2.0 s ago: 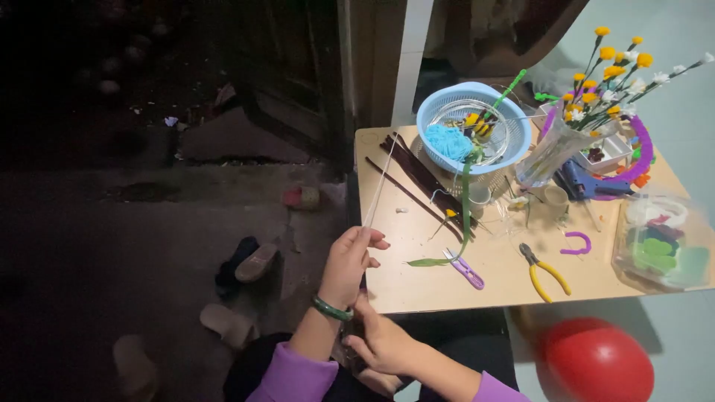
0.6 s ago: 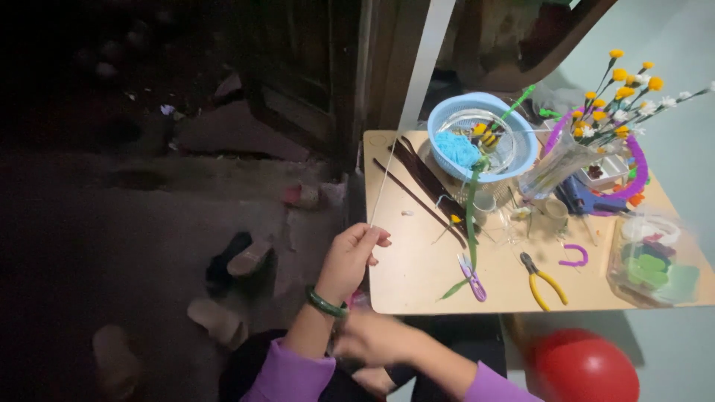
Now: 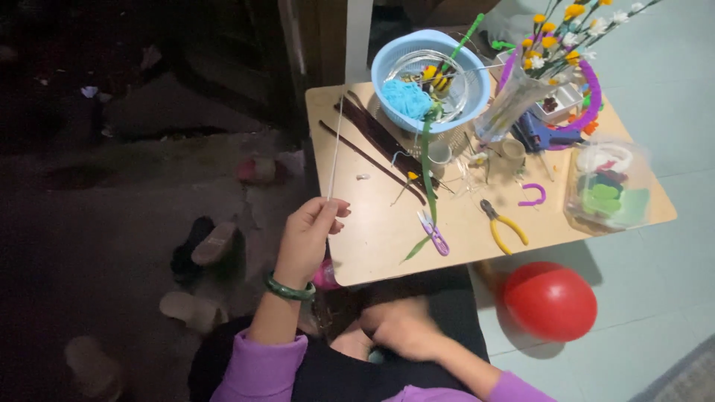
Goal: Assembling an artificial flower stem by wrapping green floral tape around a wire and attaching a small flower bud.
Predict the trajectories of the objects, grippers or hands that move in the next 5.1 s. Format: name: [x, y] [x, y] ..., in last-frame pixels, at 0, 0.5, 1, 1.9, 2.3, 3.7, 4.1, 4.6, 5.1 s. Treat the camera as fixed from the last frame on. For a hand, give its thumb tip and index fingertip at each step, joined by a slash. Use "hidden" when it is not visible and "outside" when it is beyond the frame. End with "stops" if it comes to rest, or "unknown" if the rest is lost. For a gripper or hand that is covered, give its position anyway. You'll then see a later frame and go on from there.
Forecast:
white yarn: [333, 173] [341, 194] [352, 203] [399, 267] [392, 237] [390, 217] [379, 228] [390, 232] [396, 241]
left hand: [332, 208]/[346, 209] [336, 218]/[351, 218] [359, 232]/[372, 229] [378, 292]/[382, 297] [386, 270]/[385, 273] [382, 250]/[389, 255] [372, 239]/[379, 235] [382, 248]/[391, 246] [389, 251]/[395, 255]
right hand: [392, 326]/[395, 328] [361, 359]/[355, 360] unknown

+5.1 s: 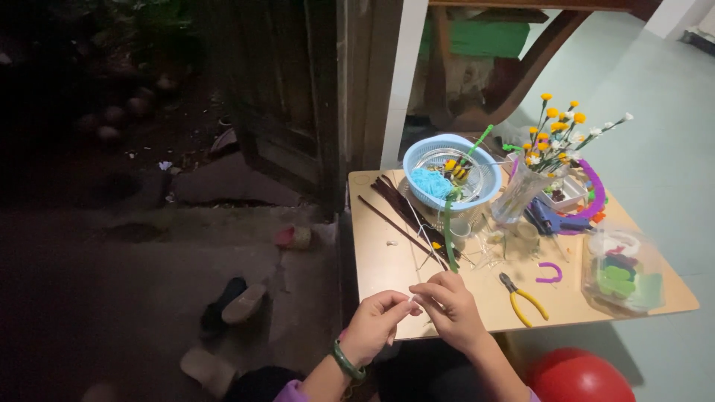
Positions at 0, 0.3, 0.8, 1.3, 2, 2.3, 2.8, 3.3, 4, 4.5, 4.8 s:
white yarn: [414, 295] [407, 292] [404, 289] [410, 294] [411, 297] [412, 297] [400, 292] [409, 299] [401, 291] [406, 297] [415, 304]
left hand: [408, 304]/[414, 309] [403, 299]/[409, 302] [397, 298]/[402, 293] [404, 305]/[413, 307] [402, 305]/[412, 302] [405, 307]/[416, 304] [388, 304]/[401, 297] [397, 315]/[411, 306] [396, 299]/[403, 295] [404, 310]/[406, 309] [413, 318]/[420, 316]
right hand: [419, 300]/[411, 291] [408, 304]/[403, 300] [404, 313]/[403, 306] [414, 299]/[408, 295] [417, 299]/[412, 292] [419, 294]/[414, 288] [405, 321]/[402, 313] [418, 307]/[412, 302] [409, 320]/[405, 314] [419, 301]/[415, 292] [422, 294]/[417, 288]

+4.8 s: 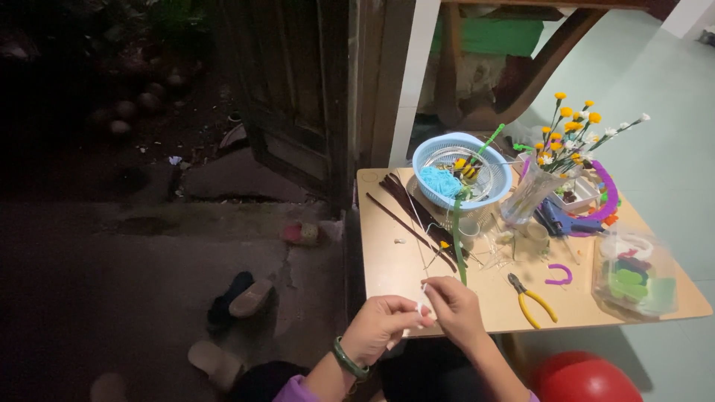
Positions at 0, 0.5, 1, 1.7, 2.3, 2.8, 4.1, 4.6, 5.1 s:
white yarn: [421, 301] [407, 288] [374, 262] [404, 293] [421, 289] [411, 295] [425, 295] [417, 297] [417, 295]
left hand: [420, 316]/[426, 314] [399, 286]/[408, 288] [366, 264]/[374, 261] [400, 293]/[408, 300] [404, 300]/[409, 307] [404, 299]/[404, 301] [420, 322]/[425, 310] [418, 311]/[421, 303] [409, 307]/[416, 298]
right hand: [428, 291]/[424, 285] [452, 317]/[446, 312] [475, 300]/[473, 293] [428, 311]/[425, 312] [420, 325]/[416, 294] [420, 307]/[420, 304] [439, 295]/[430, 284] [420, 305]/[415, 299] [424, 308]/[419, 301]

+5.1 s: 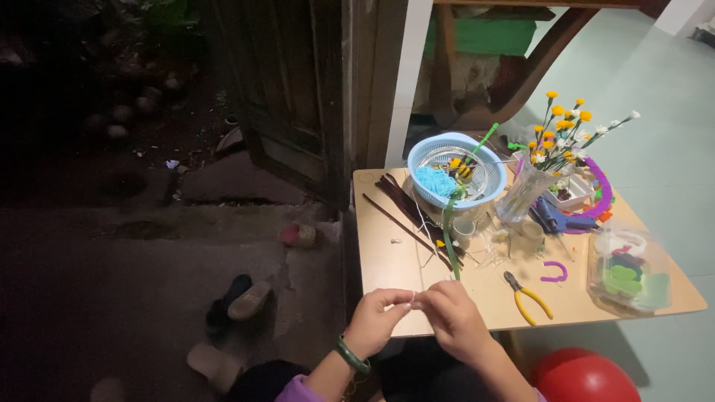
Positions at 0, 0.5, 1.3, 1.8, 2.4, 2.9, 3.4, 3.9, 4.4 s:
white yarn: [414, 296] [407, 289] [415, 299] [406, 293] [417, 304] [417, 304] [413, 301] [402, 287] [406, 300]
left hand: [407, 308]/[414, 299] [402, 300]/[410, 290] [407, 310]/[416, 305] [399, 303]/[408, 297] [408, 313]/[418, 311] [407, 316]/[417, 313] [404, 312]/[412, 307] [396, 297]/[403, 287] [408, 312]/[408, 307]
right hand: [422, 308]/[417, 301] [410, 331]/[404, 323] [425, 303]/[419, 301] [420, 320]/[411, 314] [424, 301]/[419, 303] [425, 304]/[419, 301] [421, 310]/[416, 306] [409, 315]/[407, 313] [437, 297]/[432, 284]

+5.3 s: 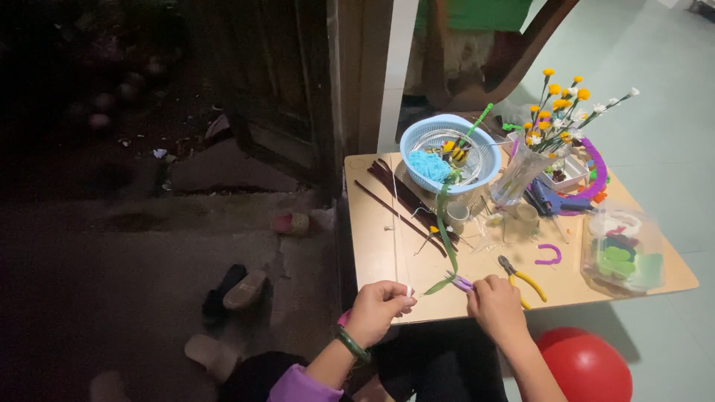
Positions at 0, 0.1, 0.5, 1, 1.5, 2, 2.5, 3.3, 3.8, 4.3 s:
purple thread snips: [461, 284] [469, 285] [489, 283] [444, 293] [419, 292] [421, 305] [425, 299] [422, 302] [419, 305] [427, 293]
right hand: [471, 292]/[475, 288] [479, 294]/[482, 293] [495, 291]/[501, 289] [459, 294]/[445, 300] [428, 289]/[420, 302] [420, 312]/[420, 312] [423, 306]/[425, 311] [421, 309]/[418, 309] [417, 310]/[415, 312] [431, 294]/[426, 296]

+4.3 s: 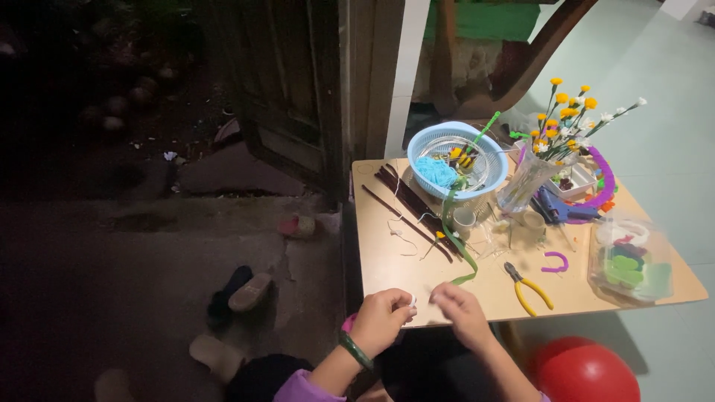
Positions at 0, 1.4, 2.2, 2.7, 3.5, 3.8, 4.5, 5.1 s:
white yarn: [413, 300] [402, 295] [394, 289] [396, 291] [400, 294] [404, 297] [424, 291] [422, 297]
purple thread snips: [433, 298] [457, 287] stops
thin wire stem: hidden [492, 245] [492, 245] [492, 245] [490, 243] [504, 229] [448, 297] [440, 307]
left hand: [411, 313]/[412, 308] [398, 305]/[400, 301] [392, 297]/[394, 294] [393, 301]/[394, 296] [397, 302]/[399, 299] [401, 305]/[404, 303] [421, 300]/[425, 295] [416, 305]/[422, 299]

